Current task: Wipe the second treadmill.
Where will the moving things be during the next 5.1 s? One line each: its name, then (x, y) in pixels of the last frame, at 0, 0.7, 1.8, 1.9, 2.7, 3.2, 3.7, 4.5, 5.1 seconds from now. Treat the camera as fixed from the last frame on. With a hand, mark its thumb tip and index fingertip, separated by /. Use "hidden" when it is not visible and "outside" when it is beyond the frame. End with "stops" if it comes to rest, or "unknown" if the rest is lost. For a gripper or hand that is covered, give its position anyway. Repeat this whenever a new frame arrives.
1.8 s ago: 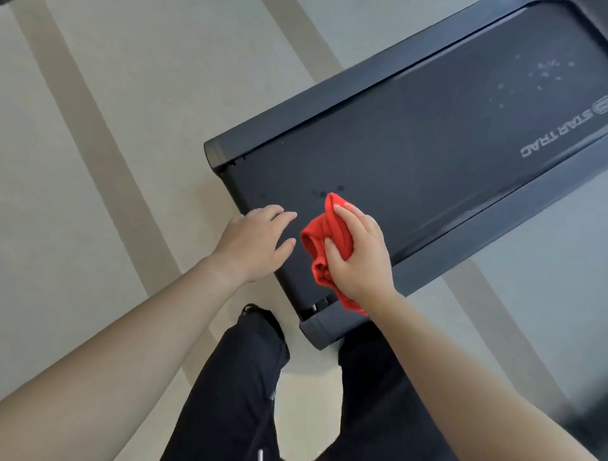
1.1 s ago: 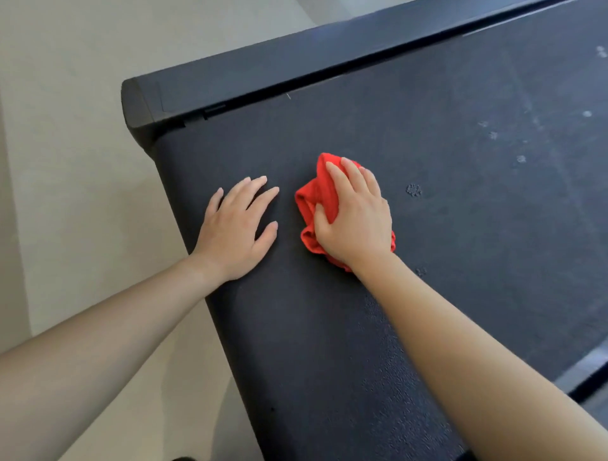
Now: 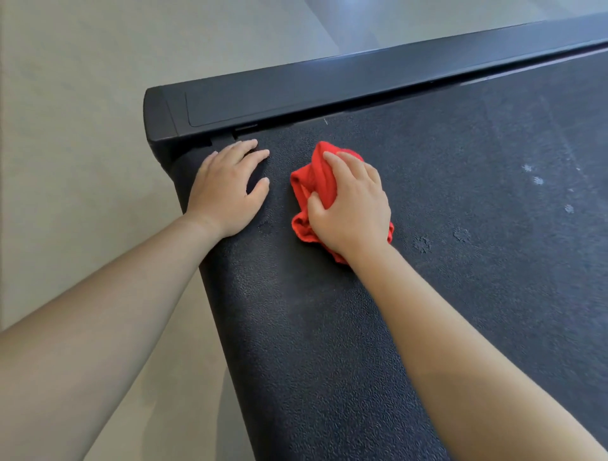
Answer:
red cleaning cloth: (325, 196) (275, 170) (238, 240) (234, 234) (220, 241) (302, 359) (356, 313) (395, 340) (406, 402)
left hand: (265, 177)/(266, 149) (208, 144)/(204, 107) (186, 225)/(177, 190) (173, 285)/(171, 248) (189, 351)/(174, 315) (204, 319)/(191, 276) (307, 294)/(302, 246) (313, 369)/(300, 315) outside/(316, 400)
right hand: (314, 193)/(326, 153) (262, 160)/(274, 122) (222, 237)/(232, 187) (217, 229)/(225, 180) (201, 239)/(209, 190) (290, 366)/(298, 299) (347, 313)/(366, 260) (387, 345)/(394, 282) (395, 411)/(404, 344)

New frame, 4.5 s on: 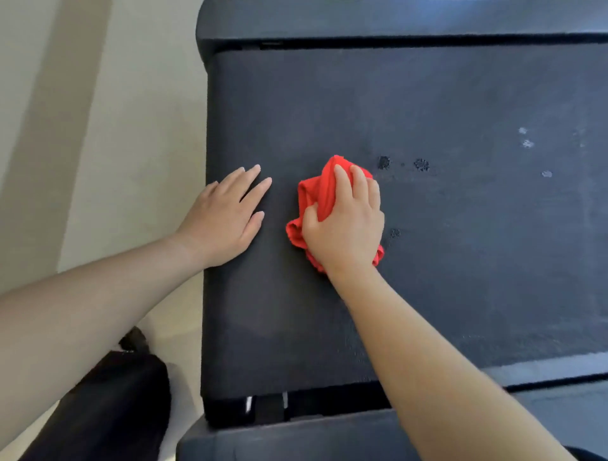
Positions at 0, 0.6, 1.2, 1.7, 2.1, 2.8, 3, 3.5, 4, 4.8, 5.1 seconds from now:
red cleaning cloth: (325, 209) (314, 247) (260, 267) (278, 273) (348, 309) (388, 212) (388, 166) (368, 83) (427, 184) (443, 301) (441, 317)
left hand: (260, 211)/(263, 176) (245, 264)/(253, 227) (202, 286)/(210, 248) (230, 276)/(231, 235) (290, 271)/(291, 231) (350, 169)/(347, 139) (349, 125)/(343, 98) (343, 120)/(335, 92) (343, 120)/(333, 94) (373, 281)/(368, 247) (373, 279)/(368, 247)
right hand: (316, 206)/(338, 166) (301, 244)/(324, 202) (245, 260)/(265, 219) (267, 266)/(285, 224) (344, 303)/(367, 259) (382, 202)/(398, 165) (384, 155)/(396, 120) (363, 74)/(370, 44) (420, 180)/(436, 143) (434, 304)/(438, 254) (433, 314)/(436, 266)

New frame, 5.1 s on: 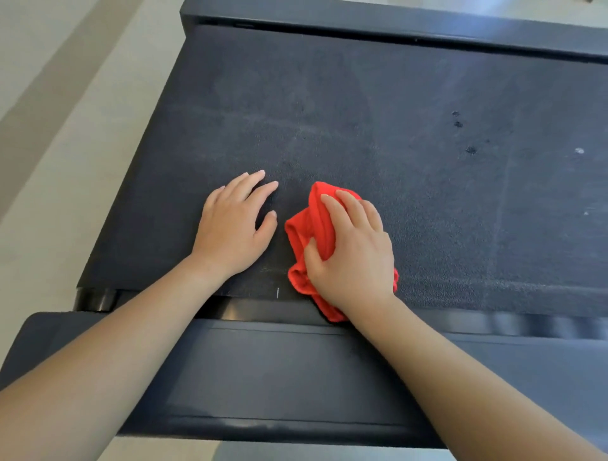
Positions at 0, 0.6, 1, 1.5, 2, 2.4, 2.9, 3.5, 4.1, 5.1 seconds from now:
red cleaning cloth: (324, 247) (368, 231) (378, 203) (377, 116) (362, 67) (379, 91) (396, 81) (427, 165) (407, 192) (483, 150)
left hand: (270, 210)/(273, 182) (296, 215)/(298, 183) (339, 174)/(338, 144) (341, 98)/(333, 77) (341, 98)/(336, 75) (340, 100)/(335, 78) (340, 100)/(336, 80) (346, 121)/(335, 99) (349, 189)/(348, 162) (426, 141)/(414, 114)
right hand: (313, 239)/(326, 198) (359, 225)/(378, 184) (370, 192)/(387, 155) (372, 103)/(383, 75) (356, 53)/(366, 32) (371, 83)/(383, 60) (392, 74)/(402, 50) (422, 159)/(435, 125) (398, 188)/(410, 152) (478, 139)/(488, 112)

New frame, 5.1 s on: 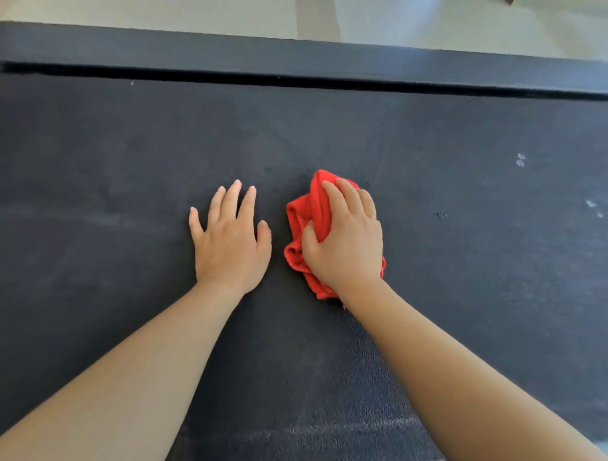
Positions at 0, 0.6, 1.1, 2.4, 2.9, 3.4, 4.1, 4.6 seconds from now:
red cleaning cloth: (321, 232) (316, 209) (301, 173) (331, 183) (399, 323) (403, 308) (446, 291) (431, 233)
left hand: (259, 221)/(248, 186) (263, 222)/(249, 188) (261, 221)/(248, 189) (268, 154)/(256, 131) (319, 305)/(310, 264) (320, 321)/(315, 278) (385, 346)/(383, 295) (358, 185)/(345, 154)
right hand: (311, 222)/(326, 184) (306, 204)/(319, 166) (290, 167)/(298, 132) (322, 181)/(326, 143) (398, 318)/(386, 265) (400, 305)/(391, 263) (441, 281)/(448, 241) (428, 221)/(434, 185)

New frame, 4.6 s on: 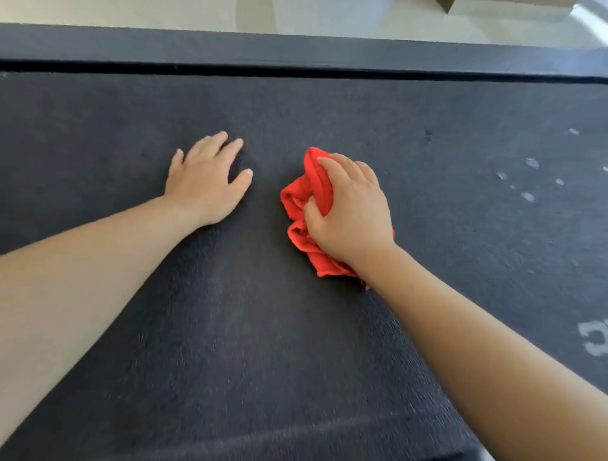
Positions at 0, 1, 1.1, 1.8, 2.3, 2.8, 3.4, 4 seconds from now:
red cleaning cloth: (321, 213) (251, 138) (274, 167) (299, 123) (319, 222) (325, 199) (412, 257) (381, 193)
left hand: (246, 169)/(235, 138) (223, 148)/(207, 122) (221, 149)/(207, 123) (221, 149)/(208, 125) (222, 148)/(208, 126) (281, 238)/(258, 198) (362, 296)/(328, 251) (318, 177)/(304, 150)
right hand: (311, 198)/(320, 160) (245, 131)/(247, 99) (268, 161)/(267, 126) (288, 111)/(292, 82) (310, 216)/(317, 175) (315, 188)/(318, 147) (405, 246)/(405, 200) (373, 179)/(373, 141)

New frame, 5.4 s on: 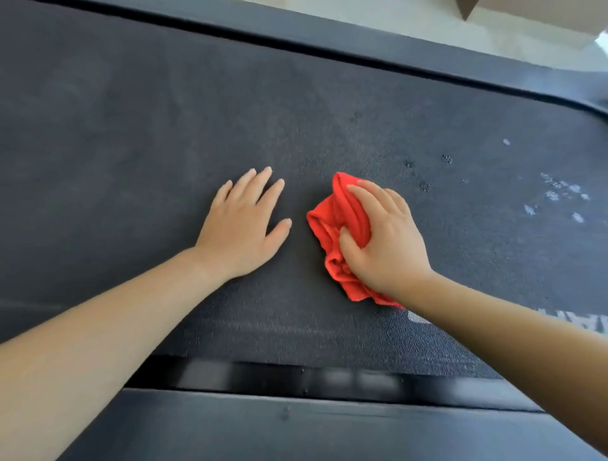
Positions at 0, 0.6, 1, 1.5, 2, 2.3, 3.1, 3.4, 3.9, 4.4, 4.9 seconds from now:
red cleaning cloth: (350, 238) (349, 177) (335, 113) (344, 133) (408, 278) (397, 227) (434, 245) (415, 187) (389, 108) (395, 137) (482, 254)
left hand: (286, 219)/(278, 178) (297, 174)/(300, 141) (303, 119)/(298, 94) (304, 121)/(299, 97) (332, 289)/(328, 243) (332, 297)/(327, 254) (355, 248)/(357, 210) (367, 163)/(366, 136) (355, 124)/(352, 98) (357, 123)/(352, 98) (378, 184)/(379, 159)
right hand: (344, 228)/(350, 188) (343, 162)/(355, 130) (332, 96)/(342, 70) (342, 125)/(348, 94) (405, 276)/(405, 230) (394, 216)/(401, 178) (434, 237)/(441, 201) (414, 172)/(426, 142) (387, 93)/(398, 69) (394, 128)/(400, 99) (481, 244)/(487, 210)

